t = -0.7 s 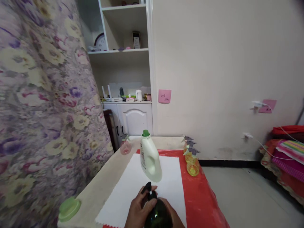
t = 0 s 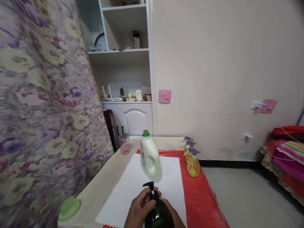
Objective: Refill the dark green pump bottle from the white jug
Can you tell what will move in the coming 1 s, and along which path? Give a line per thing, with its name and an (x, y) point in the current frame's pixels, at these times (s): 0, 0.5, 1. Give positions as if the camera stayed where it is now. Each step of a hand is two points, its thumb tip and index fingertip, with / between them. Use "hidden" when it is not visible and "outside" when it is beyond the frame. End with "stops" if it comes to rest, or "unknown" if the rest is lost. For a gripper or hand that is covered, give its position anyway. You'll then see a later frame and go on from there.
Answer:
right hand: outside/(153, 199) (159, 207)/(151, 201) (159, 208)/(152, 201)

